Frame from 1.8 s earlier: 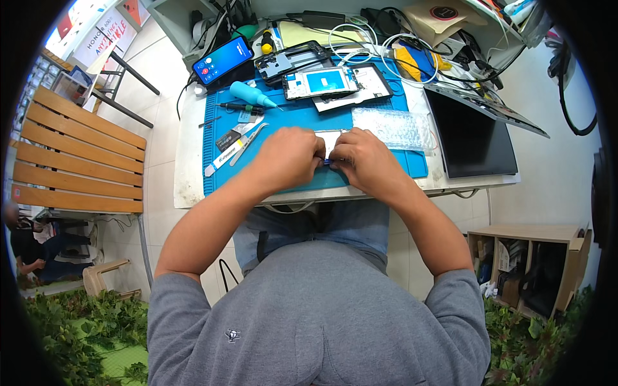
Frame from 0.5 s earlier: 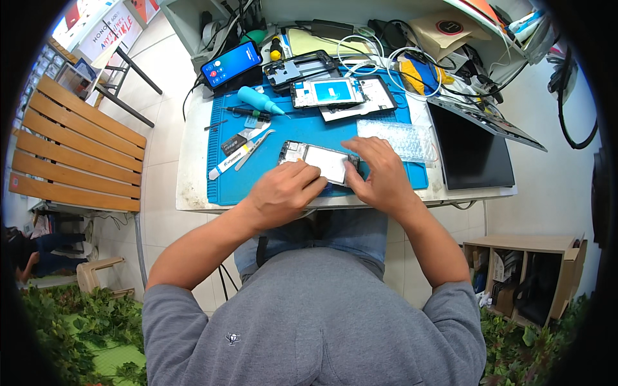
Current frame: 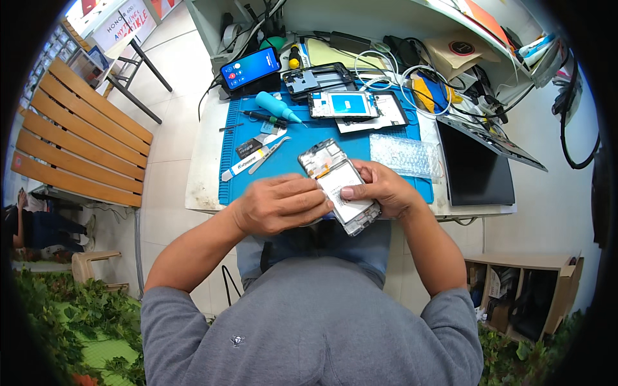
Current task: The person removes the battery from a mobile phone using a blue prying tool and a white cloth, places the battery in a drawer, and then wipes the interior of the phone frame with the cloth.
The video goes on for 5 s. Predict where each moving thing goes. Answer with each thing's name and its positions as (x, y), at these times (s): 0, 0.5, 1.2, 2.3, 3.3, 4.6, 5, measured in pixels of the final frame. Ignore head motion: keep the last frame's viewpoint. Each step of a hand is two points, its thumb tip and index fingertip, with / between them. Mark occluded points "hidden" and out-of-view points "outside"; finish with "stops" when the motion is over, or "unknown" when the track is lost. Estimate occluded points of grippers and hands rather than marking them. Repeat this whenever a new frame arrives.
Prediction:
opened phone frame with white battery: (339, 187) (350, 153) (357, 164) (369, 162) (384, 76) (377, 78) (376, 78)
small blue prying tool: hidden (325, 152) (336, 162) hidden (314, 180) stops
left hand: (310, 209)/(329, 203) (330, 160)/(325, 151) (329, 161)/(326, 158) (329, 168)/(318, 158) (323, 181)/(325, 177) stops
right hand: (342, 191)/(327, 176) (342, 156)/(345, 137) (368, 160)/(341, 142) (415, 144)/(362, 137) (428, 66)/(384, 52) (418, 64)/(376, 54) (417, 64)/(376, 53)

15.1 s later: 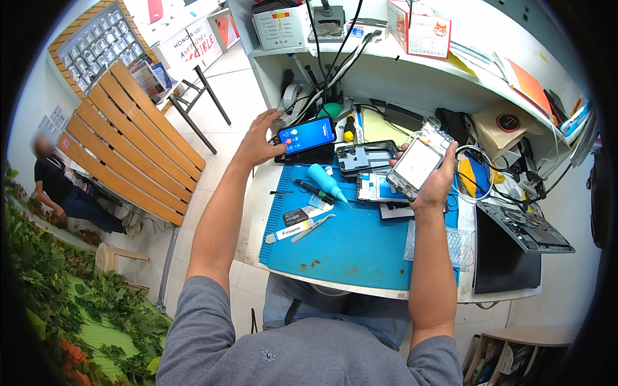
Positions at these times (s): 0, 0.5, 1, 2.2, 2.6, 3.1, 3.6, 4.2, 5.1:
opened phone frame with white battery: (421, 160) (421, 160) (421, 160) (418, 160) (443, 161) (428, 159) (411, 163) stops
light blue squeeze bottle: (325, 182) (325, 182) (325, 182) (325, 182) (325, 182) (325, 185) (315, 161) (370, 168) (378, 166)
left hand: (284, 148)/(283, 111) (287, 146)/(284, 110) (287, 145)/(283, 110) (304, 134)/(296, 107) (325, 227)/(337, 208) (311, 186)/(329, 174) (313, 177)/(317, 153) (378, 176)/(369, 157) (383, 176)/(374, 156)
right hand: (456, 144)/(422, 135) (456, 145)/(422, 135) (455, 145)/(421, 136) (454, 145)/(418, 136) (482, 153)/(453, 140) (468, 145)/(430, 133) (453, 155)/(412, 139) (451, 163)/(417, 140) (448, 161)/(419, 141)

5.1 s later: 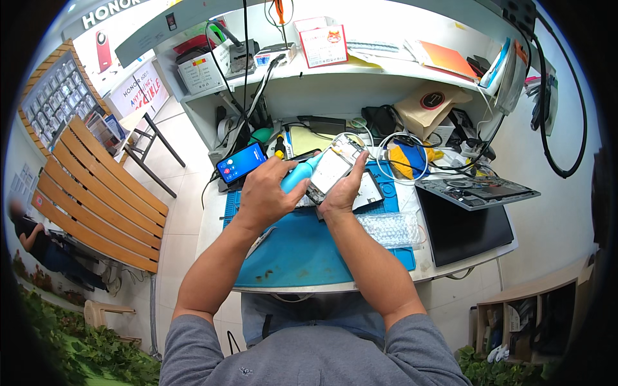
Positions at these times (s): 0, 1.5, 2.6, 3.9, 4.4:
opened phone frame with white battery: (333, 168) (336, 167) (353, 161) (315, 174) (316, 173)
light blue squeeze bottle: (299, 174) (276, 196) (208, 199) (205, 196) (205, 196)
left hand: (307, 182)/(296, 166) (279, 204)/(272, 189) (222, 191)/(210, 190) (269, 179)/(267, 179) (258, 168)/(259, 172)
right hand: (369, 152)/(338, 142) (374, 151)/(338, 143) (388, 147)/(357, 137) (346, 145)/(304, 155) (353, 149)/(307, 154)

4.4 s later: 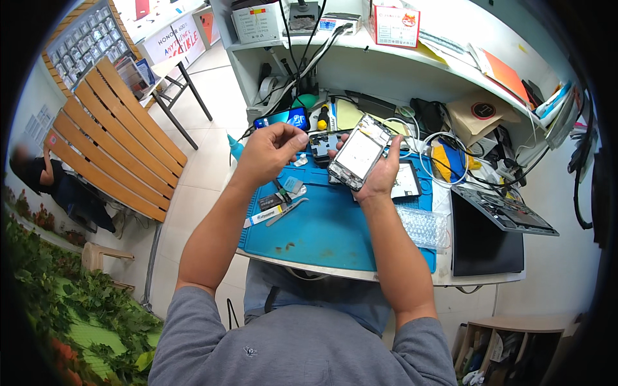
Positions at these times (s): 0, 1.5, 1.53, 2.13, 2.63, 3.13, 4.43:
opened phone frame with white battery: (361, 152) (337, 161) (337, 162) (336, 172) stops
small blue prying tool: hidden (318, 152) (317, 153) (319, 164) (311, 172) (308, 169) (310, 173)
left hand: (305, 134)/(303, 138) (322, 162)/(307, 170) (322, 163)/(306, 171) (321, 174)/(316, 186) (313, 173)/(316, 185) (312, 172)/(299, 188) (310, 191)/(304, 184)
right hand: (403, 137)/(356, 130) (368, 133)/(328, 135) (367, 133)/(327, 135) (359, 131)/(319, 155) (361, 131)/(317, 149) (359, 132)/(316, 146) (366, 134)/(323, 143)

